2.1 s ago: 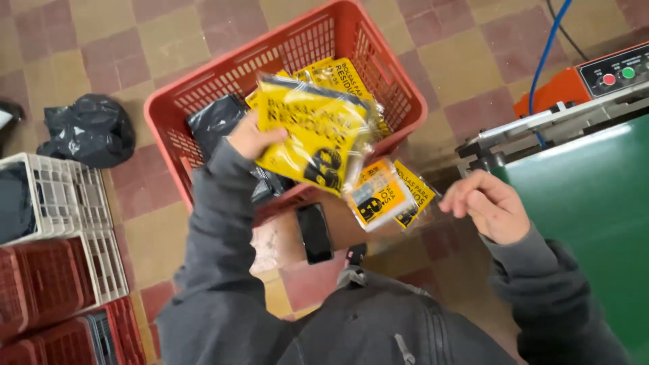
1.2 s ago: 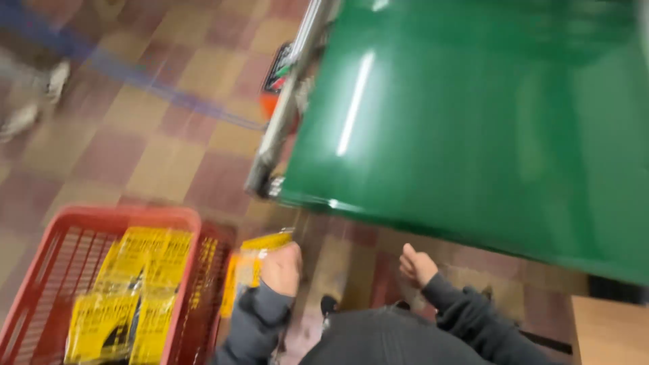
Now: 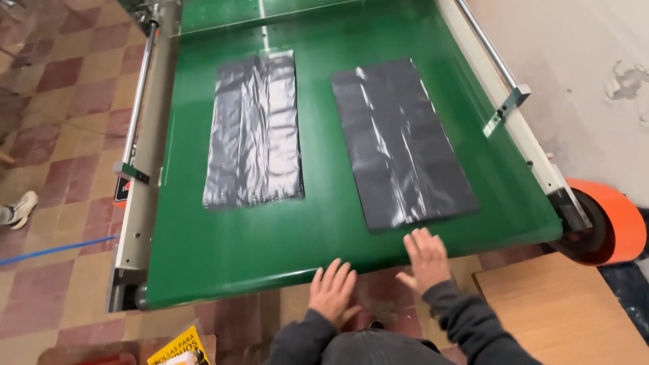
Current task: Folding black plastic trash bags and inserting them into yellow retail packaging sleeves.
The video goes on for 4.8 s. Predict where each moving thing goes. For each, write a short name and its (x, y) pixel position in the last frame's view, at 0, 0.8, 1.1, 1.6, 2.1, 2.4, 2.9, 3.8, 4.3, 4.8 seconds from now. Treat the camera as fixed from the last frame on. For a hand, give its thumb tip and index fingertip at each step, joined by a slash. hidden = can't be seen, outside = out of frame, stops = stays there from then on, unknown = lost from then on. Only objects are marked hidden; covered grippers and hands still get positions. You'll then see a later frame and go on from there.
black plastic trash bag stack: (403, 144) (371, 165) (360, 171) (360, 161) (376, 160) (381, 159) (372, 175) stops
black plastic trash bag stack: (255, 132) (255, 132) (255, 132) (255, 132) (255, 132) (255, 132) (255, 132) (255, 132) (231, 131) (259, 159)
left hand: (359, 306)/(354, 269) (342, 195)/(340, 197) (311, 165)/(308, 172) (344, 166)/(342, 152) (317, 161)/(343, 163) (346, 172)/(336, 157) (356, 212)/(349, 193) (362, 195)/(351, 183) (269, 223)/(256, 199) (225, 214)/(221, 211)
right hand: (399, 273)/(407, 237) (443, 206)/(443, 200) (378, 136)/(381, 132) (375, 146)/(379, 136) (409, 160)/(402, 157) (402, 178)/(404, 163) (388, 180)/(397, 157) (410, 217)/(418, 206) (269, 203)/(270, 194) (329, 197)/(333, 194)

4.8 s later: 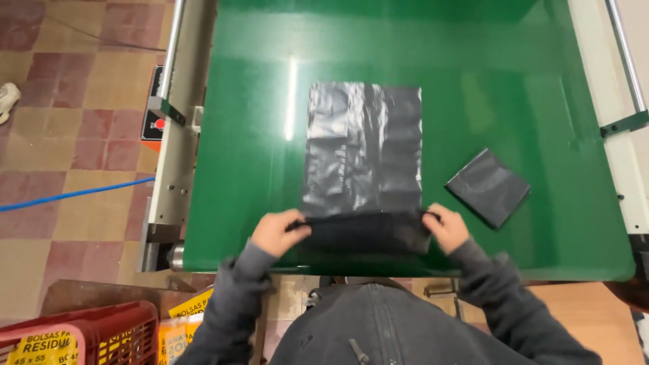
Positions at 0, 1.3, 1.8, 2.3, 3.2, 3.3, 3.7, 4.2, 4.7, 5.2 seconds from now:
black plastic trash bag stack: (364, 170) (367, 212) (367, 217) (384, 218) (386, 231) (382, 230) (389, 233) (431, 221) (413, 209) (408, 215)
yellow packaging sleeve: (188, 355) (188, 355) (188, 355) (188, 355) (188, 355) (188, 355) (188, 355) (188, 355) (188, 355) (202, 343)
left hand: (308, 228)/(302, 222) (317, 195)/(318, 189) (361, 254)/(353, 216) (339, 262)/(341, 241) (374, 208)/(359, 208) (373, 206)/(358, 204) (381, 213)/(365, 202) (394, 232)/(392, 226) (192, 349)/(180, 355) (210, 341)/(195, 345)
right hand: (422, 216)/(425, 212) (419, 229)/(417, 218) (383, 212)/(398, 183) (356, 260)/(364, 224) (400, 238)/(397, 234) (398, 246)/(394, 241) (417, 230)/(423, 223) (425, 226)/(426, 213) (409, 214)/(408, 206) (402, 218)/(406, 212)

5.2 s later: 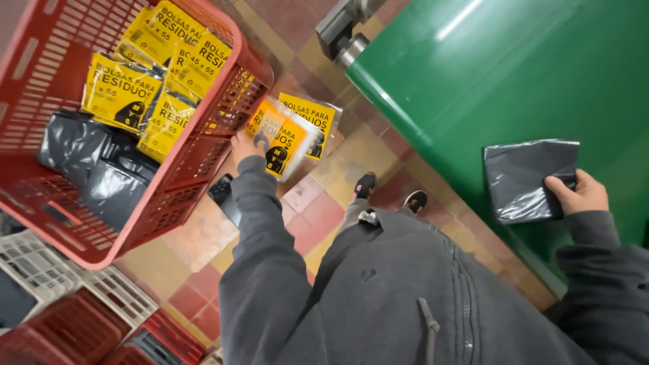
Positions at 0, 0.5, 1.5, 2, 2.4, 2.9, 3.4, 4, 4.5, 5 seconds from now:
black plastic trash bag stack: (529, 181) (510, 201) (504, 192) (484, 189) (517, 204) (470, 191) (465, 190) (485, 196) stops
yellow packaging sleeve: (276, 137) (317, 93) (544, 121) (556, 131) (558, 132) (550, 129) (560, 129) (546, 134) (537, 145) (520, 142)
left hand: (262, 141)/(247, 134) (308, 112)/(300, 99) (479, 149)/(476, 138) (498, 155)/(502, 138) (487, 153)/(486, 152) (495, 158)/(504, 148) (506, 161)/(511, 155) (501, 171)/(494, 162) (473, 167)/(454, 167) (468, 173)/(456, 171)
right hand: (551, 181)/(556, 178) (537, 211)/(543, 198) (517, 204)/(525, 195) (499, 196)/(514, 177) (533, 213)/(548, 195) (488, 191)/(500, 169) (482, 181)/(484, 173) (507, 185)/(501, 179) (517, 179)/(510, 183) (520, 179)/(512, 182)

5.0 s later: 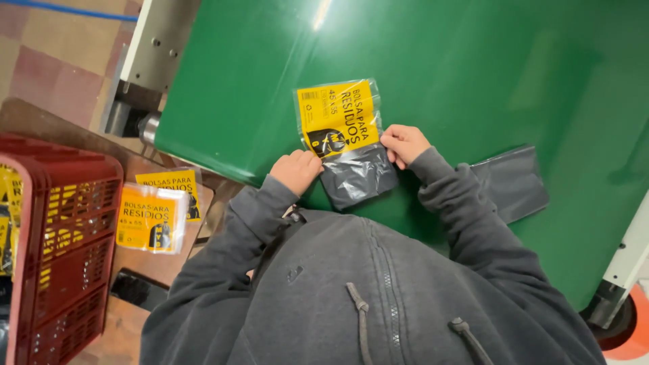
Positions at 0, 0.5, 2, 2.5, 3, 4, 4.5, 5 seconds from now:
black plastic trash bag stack: (510, 185) (510, 185) (483, 155) (503, 192) (435, 180) (412, 185) (411, 190) (409, 191)
black plastic trash bag stack: (357, 175) (365, 206) hidden hidden hidden hidden hidden hidden
yellow packaging sleeve: (339, 119) (357, 174) (291, 127) stops
yellow packaging sleeve: (151, 219) (151, 219) (113, 217) (407, 118) (420, 113) (409, 124) (405, 129) (406, 131)
left hand: (325, 163)/(314, 166) (320, 220)/(317, 216) (149, 214)/(149, 209) (416, 156)/(411, 145) (438, 155)/(438, 136) (376, 163)/(370, 166) (376, 166)/(367, 168) (373, 169)/(365, 170)
right hand: (386, 140)/(385, 146) (412, 205)/(414, 208) (493, 166)/(514, 169) (510, 201)/(519, 196) (442, 189)/(454, 179) (444, 164)/(439, 165) (444, 166)/(440, 169) (443, 169)/(438, 172)

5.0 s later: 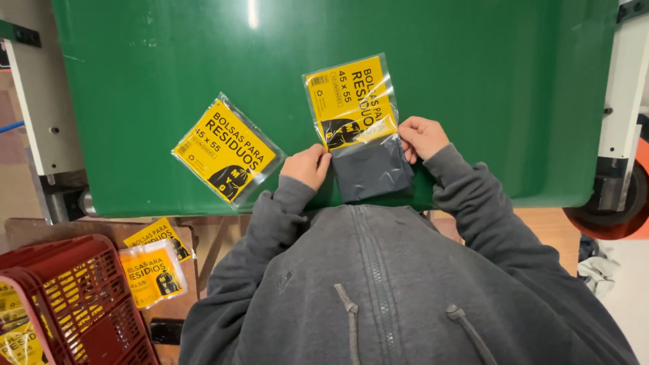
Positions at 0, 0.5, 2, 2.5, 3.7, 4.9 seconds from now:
black plastic trash bag stack: (371, 167) (372, 185) (204, 163) (245, 175) hidden hidden
yellow packaging sleeve: (227, 150) (227, 150) (227, 150) (249, 157) (182, 181) hidden
yellow packaging sleeve: (352, 104) (361, 131) (201, 155) (235, 162) (133, 208) hidden
left hand: (328, 158)/(322, 160) (336, 181)/(327, 183) (173, 195)/(182, 200) (233, 147)/(228, 116) (161, 235)/(139, 216) (191, 88)/(162, 39)
right hand: (402, 130)/(399, 134) (405, 156)/(408, 167) (215, 101)/(216, 105) (157, 103)/(175, 107) (156, 209)/(149, 205) (249, 2)/(263, 36)

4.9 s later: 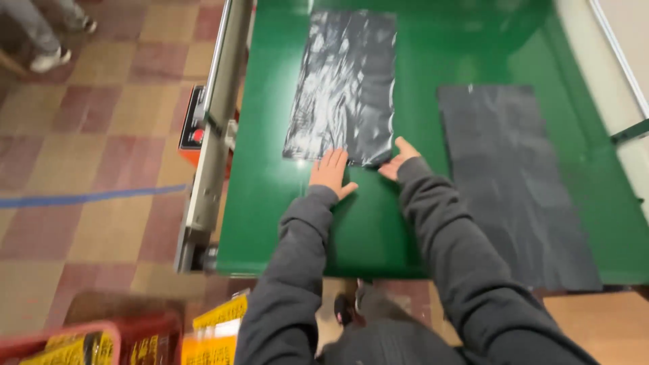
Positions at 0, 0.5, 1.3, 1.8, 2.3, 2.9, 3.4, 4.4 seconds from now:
black plastic trash bag stack: (343, 89) (383, 100) (392, 155) (401, 147) (422, 139) (418, 163) (410, 176) (479, 211)
left hand: (355, 188)/(343, 154) (335, 177)/(334, 169) (341, 134)/(336, 134) (349, 140)/(339, 124) (334, 133)/(364, 144) (366, 177)/(360, 151) (343, 214)/(345, 202) (452, 266)/(461, 227)
right hand: (398, 136)/(393, 158) (419, 167)/(429, 147) (421, 134)/(428, 132) (409, 142)/(423, 128) (437, 152)/(434, 147) (399, 193)/(405, 173) (374, 205)/(386, 172) (519, 308)/(517, 278)

